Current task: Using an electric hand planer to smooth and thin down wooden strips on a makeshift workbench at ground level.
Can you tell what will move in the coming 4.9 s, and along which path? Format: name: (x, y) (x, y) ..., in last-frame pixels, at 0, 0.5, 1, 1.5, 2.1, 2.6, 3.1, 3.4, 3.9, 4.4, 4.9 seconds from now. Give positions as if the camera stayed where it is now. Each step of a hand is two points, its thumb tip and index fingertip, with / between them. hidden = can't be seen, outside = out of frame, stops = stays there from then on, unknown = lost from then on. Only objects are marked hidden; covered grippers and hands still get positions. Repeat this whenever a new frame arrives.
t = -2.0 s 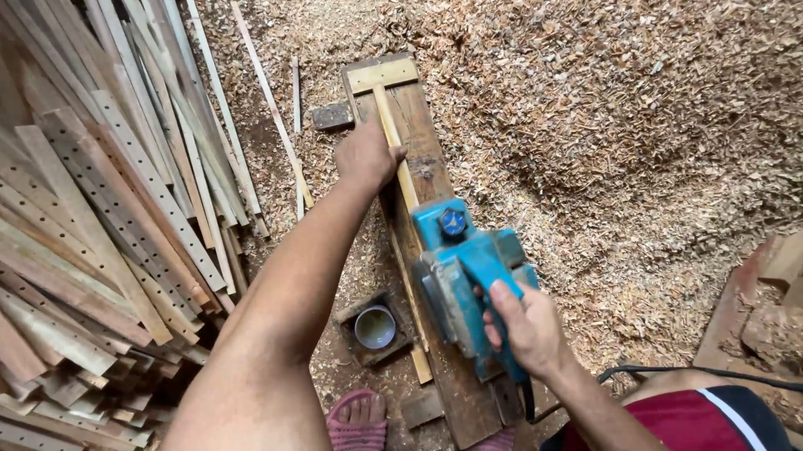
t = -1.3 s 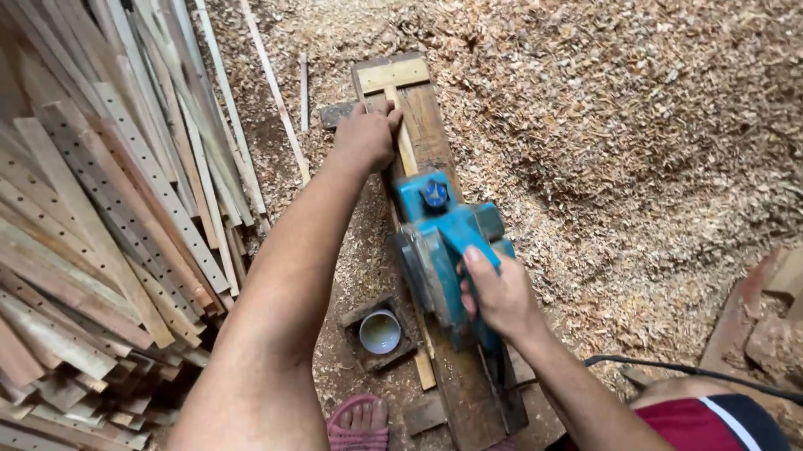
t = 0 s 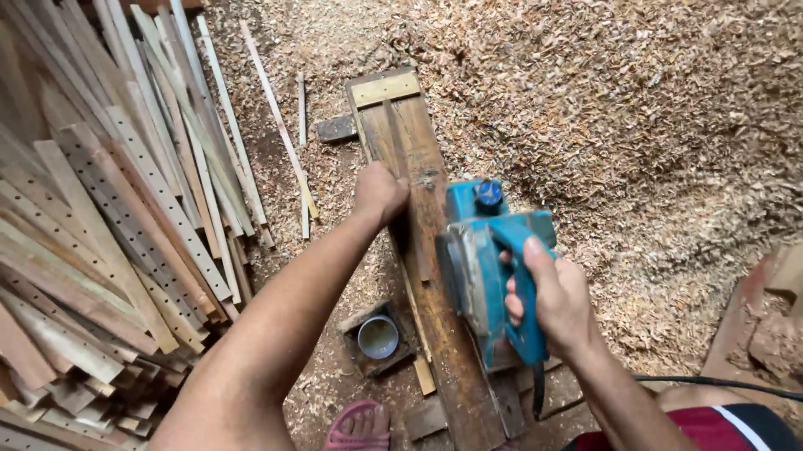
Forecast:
blue electric hand planer: (493, 273) (457, 306) (450, 321) (431, 261) (407, 205) (414, 130) (498, 260) (489, 282) (450, 299) (448, 324) (408, 204)
pale yellow wooden strip: (406, 190) (410, 177) (405, 177) (402, 153) (392, 115) (392, 115) (399, 186) (404, 187) (405, 175) (406, 176) (392, 117)
left hand: (406, 184)/(409, 190) (402, 168)/(417, 125) (389, 165)/(410, 131) (382, 154)/(409, 128) (344, 125)/(356, 88) (368, 169)/(368, 169) (415, 204)/(392, 189) (412, 200)/(395, 195) (393, 167)/(407, 128) (389, 165)/(395, 140) (323, 144)/(339, 93)
right hand: (530, 246)/(501, 265) (482, 311)/(466, 333) (473, 328)/(450, 335) (452, 247)/(431, 267) (421, 177)/(412, 222) (434, 54)/(418, 104) (533, 206)/(506, 236) (520, 246)/(492, 272) (473, 299)/(458, 323) (470, 336)/(447, 346) (424, 175)/(413, 210)

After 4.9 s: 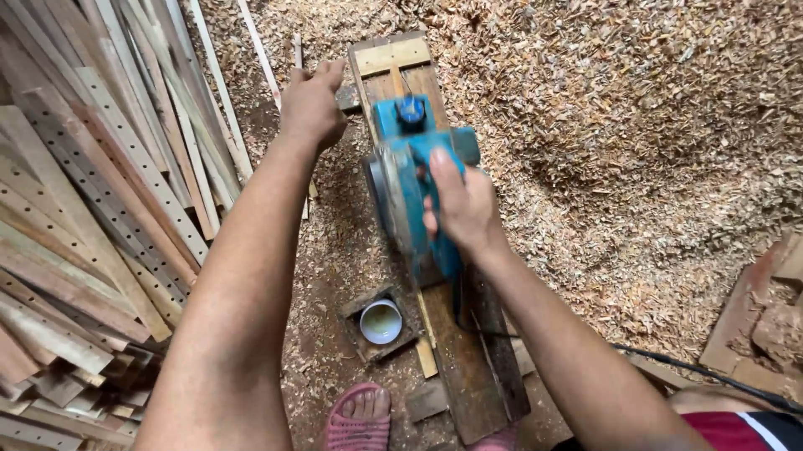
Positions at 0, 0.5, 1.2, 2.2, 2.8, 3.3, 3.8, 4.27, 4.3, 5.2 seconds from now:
blue electric hand planer: (419, 188) (442, 209) (433, 239) (509, 240) (477, 319) (469, 316) (470, 292) (437, 160) (436, 150) (456, 123)
pale yellow wooden strip: (398, 84) (398, 84) (405, 124) (439, 158) (414, 164) (420, 158) (426, 148) (416, 69) (416, 69) (365, 160)
left hand: (323, 117)/(341, 59) (348, 136)/(383, 73) (405, 101)/(400, 75) (449, 165)/(422, 165) (429, 143)/(398, 91) (430, 139)/(417, 100) (414, 130)/(423, 95) (370, 115)/(373, 65) (366, 118)/(367, 64) (391, 220)/(374, 210)
right hand: (438, 156)/(423, 194) (474, 158)/(444, 200) (452, 223)/(434, 251) (550, 194)/(519, 220) (505, 331)/(488, 342) (493, 332)/(482, 357) (494, 305)/(475, 316) (464, 121)/(444, 158) (461, 102)/(442, 141) (474, 55)/(459, 96)

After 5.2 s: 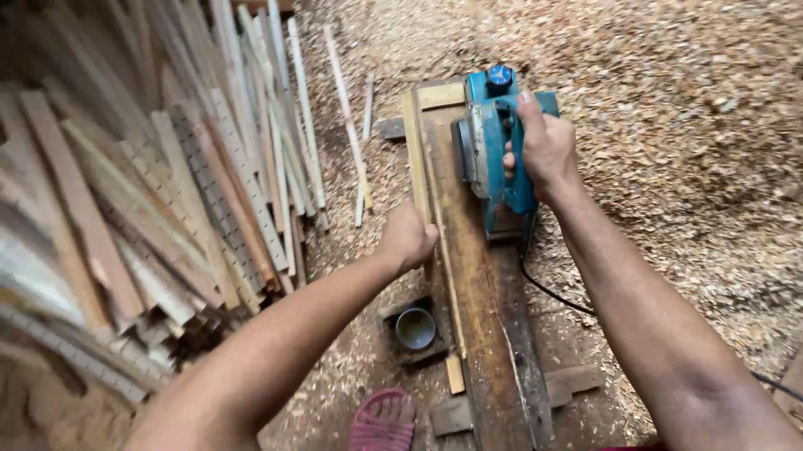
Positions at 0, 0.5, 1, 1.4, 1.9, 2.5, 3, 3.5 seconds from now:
blue electric hand planer: (502, 150) (470, 154) stops
pale yellow wooden strip: (419, 175) (296, 222) (206, 215) (175, 200) (175, 200) (175, 200) (175, 200) (207, 222)
pair of short wooden strips: hidden hidden (308, 293) (319, 244) (329, 263) (319, 320) (375, 356) (363, 360)
left hand: (435, 232)/(420, 224) (335, 277)/(324, 273) (256, 270)/(238, 256) (271, 251)/(270, 219) (266, 272)/(276, 248) (272, 263)/(275, 223) (242, 249)/(263, 216) (266, 241)/(263, 245)
right hand: (521, 93)/(506, 127) (421, 157)/(417, 150) (303, 322)/(310, 319) (303, 256)/(316, 252) (311, 265)/(318, 275) (308, 326)/(312, 336) (367, 357)/(363, 369) (348, 365)/(359, 378)

